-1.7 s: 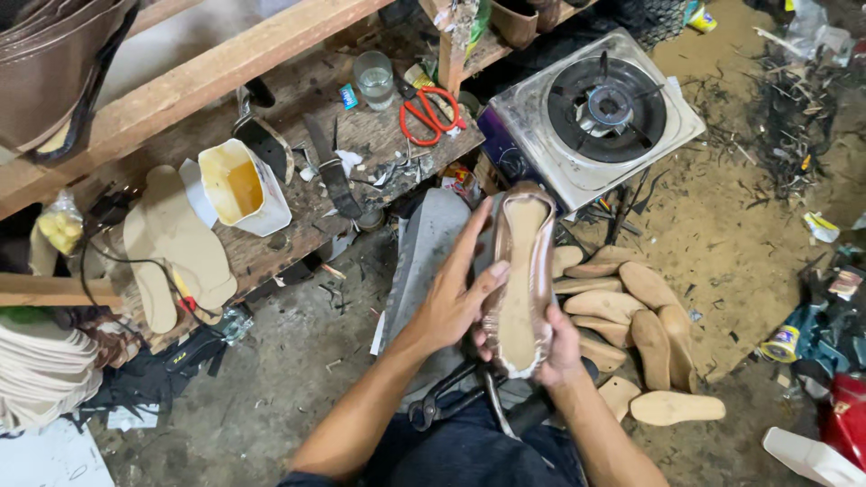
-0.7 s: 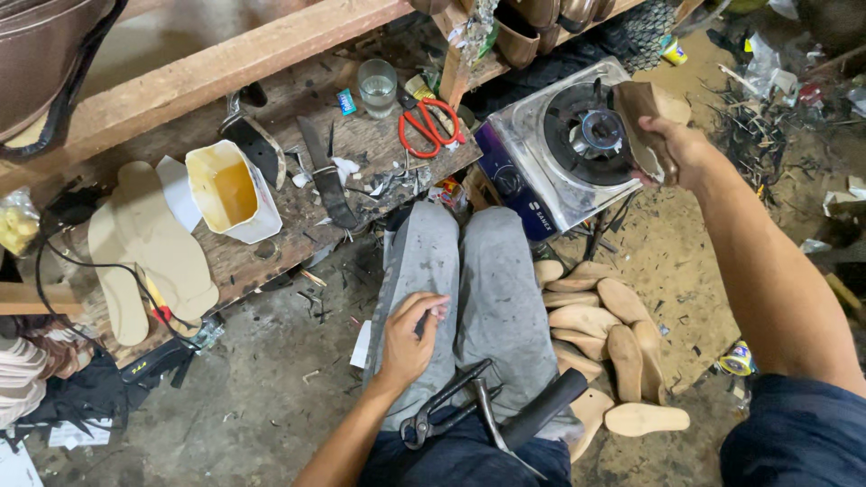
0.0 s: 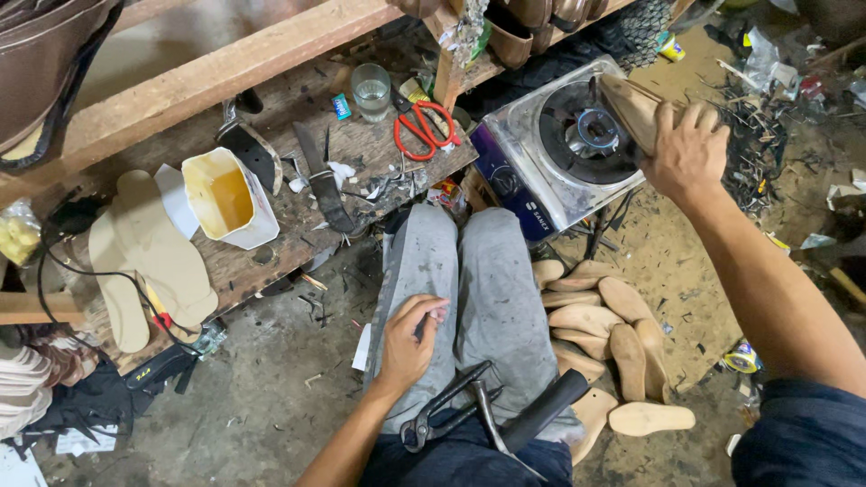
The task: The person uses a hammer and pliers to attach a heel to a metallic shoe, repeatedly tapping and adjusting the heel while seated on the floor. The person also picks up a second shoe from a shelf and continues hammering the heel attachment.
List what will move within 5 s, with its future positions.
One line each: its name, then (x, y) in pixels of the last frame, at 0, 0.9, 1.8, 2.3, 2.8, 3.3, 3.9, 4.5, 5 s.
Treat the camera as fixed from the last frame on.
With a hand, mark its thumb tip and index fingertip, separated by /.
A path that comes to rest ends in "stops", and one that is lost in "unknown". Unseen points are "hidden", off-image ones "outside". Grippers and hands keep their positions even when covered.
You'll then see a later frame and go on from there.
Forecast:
metallic bronze shoe on a last: (639, 112) (501, 247) (443, 282) (464, 263) (478, 270) (482, 319) (468, 295) (469, 320) (473, 317)
black pincer pliers: (441, 407) (441, 407) (441, 407) (441, 407) (441, 407) (425, 425) (496, 344) (549, 336) (529, 301)
left hand: (434, 311)/(446, 300) (534, 262)/(488, 201) (486, 297)/(519, 275) (491, 282)/(493, 221) (481, 289)/(469, 218) (486, 325)/(473, 262) (468, 285)/(471, 242) (482, 248)/(491, 269) (491, 232)/(497, 261)
right hand: (638, 160)/(671, 104) (511, 309)/(496, 286) (535, 256)/(505, 243) (525, 257)/(513, 222) (495, 293)/(498, 239) (442, 431)/(437, 394) (503, 361)/(491, 351) (524, 351)/(516, 348) (520, 328)/(531, 318)

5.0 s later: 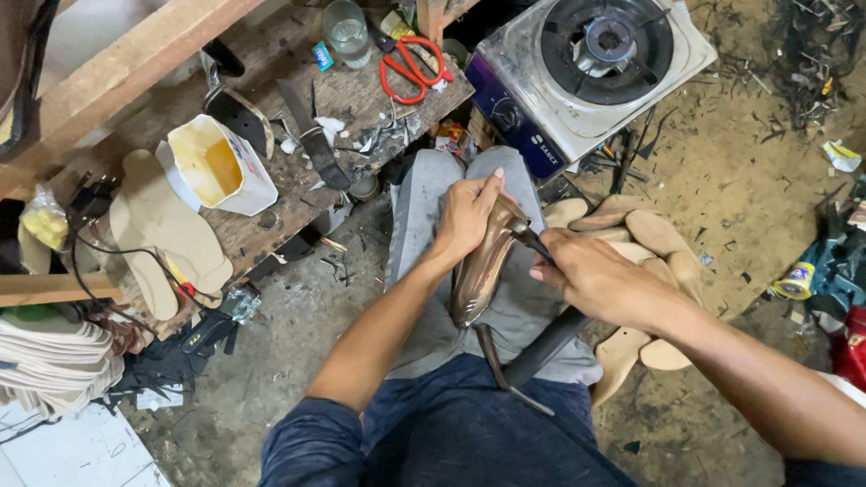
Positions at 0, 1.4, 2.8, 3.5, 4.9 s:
metallic bronze shoe on a last: (484, 264) (480, 263) (483, 269) (482, 268) (462, 173)
black pincer pliers: (534, 241) (528, 219) (532, 225) (541, 229) (495, 210)
left hand: (495, 173)/(506, 204) (489, 168)/(488, 194) (491, 174)/(500, 199) (493, 178)/(506, 209) (447, 95)/(469, 143)
right hand: (530, 270)/(542, 259) (565, 235)/(559, 223) (553, 250)/(558, 237) (548, 260)/(553, 257) (502, 241)/(526, 224)

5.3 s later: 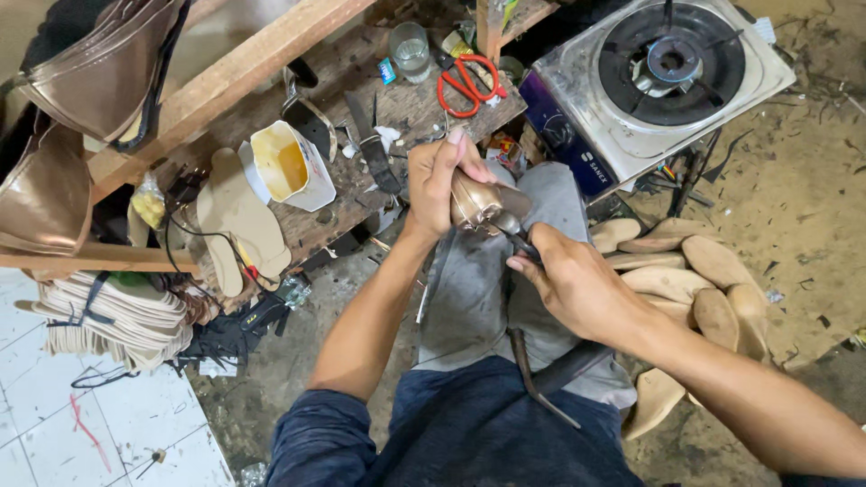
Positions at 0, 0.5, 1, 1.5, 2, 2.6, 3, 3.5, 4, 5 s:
metallic bronze shoe on a last: (482, 203) (469, 215) (466, 222) (455, 216) (529, 221) (537, 221) (535, 217) (543, 221) (532, 232) (529, 219)
black pincer pliers: (517, 235) (496, 251) (487, 258) (465, 351) (505, 342) stops
black-handled cobbler's hammer: (558, 372) (558, 372) (558, 372) (558, 372) (615, 396) (533, 258) (522, 249) (524, 240) (628, 287) (655, 243)
left hand: (454, 135)/(477, 180) (420, 154)/(446, 197) (408, 168)/(432, 209) (365, 157)/(392, 186) (440, 163)/(459, 181) (444, 166)/(467, 185) (449, 168)/(471, 185) (449, 168)/(476, 185) (445, 170)/(469, 188) (544, 245)/(536, 188)
right hand: (516, 264)/(537, 251) (489, 275)/(504, 258) (477, 281)/(490, 264) (481, 369)/(487, 348) (651, 393)/(624, 369) (527, 272)/(535, 263) (536, 267)/(546, 244) (528, 261)/(536, 249) (541, 265)/(542, 257) (624, 262)/(627, 252)

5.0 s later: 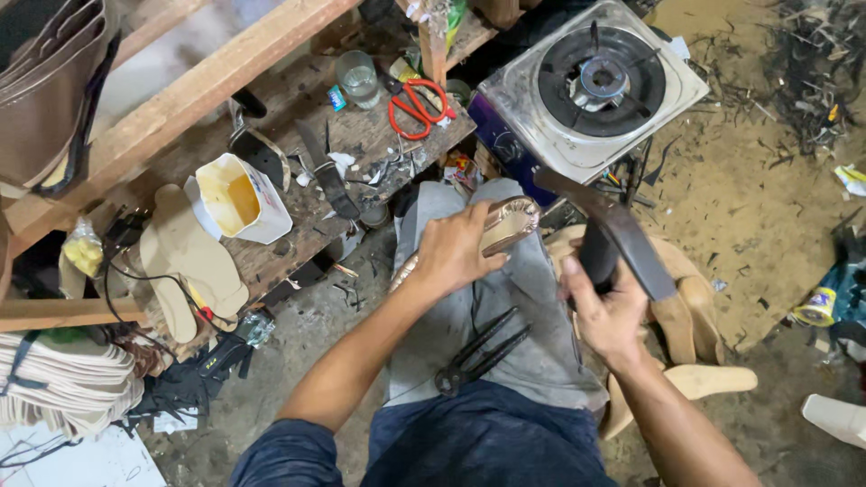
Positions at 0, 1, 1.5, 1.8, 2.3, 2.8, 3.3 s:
metallic bronze shoe on a last: (487, 233) (483, 231) (485, 228) (483, 228) (481, 229) (466, 209) (450, 237)
black-handled cobbler's hammer: (604, 246) (531, 262) (630, 258) (615, 264) (542, 272) (542, 397) (523, 411)
left hand: (504, 257)/(491, 202) (498, 253)/(474, 219) (498, 252)/(471, 219) (497, 252)/(468, 218) (500, 254)/(470, 220) (493, 230)/(452, 191) (486, 249)/(431, 218)
right hand: (578, 267)/(581, 257) (540, 280)/(546, 275) (585, 261)/(584, 258) (570, 261)/(572, 261) (516, 260)/(534, 253) (554, 383)/(558, 361) (451, 289)/(474, 216)

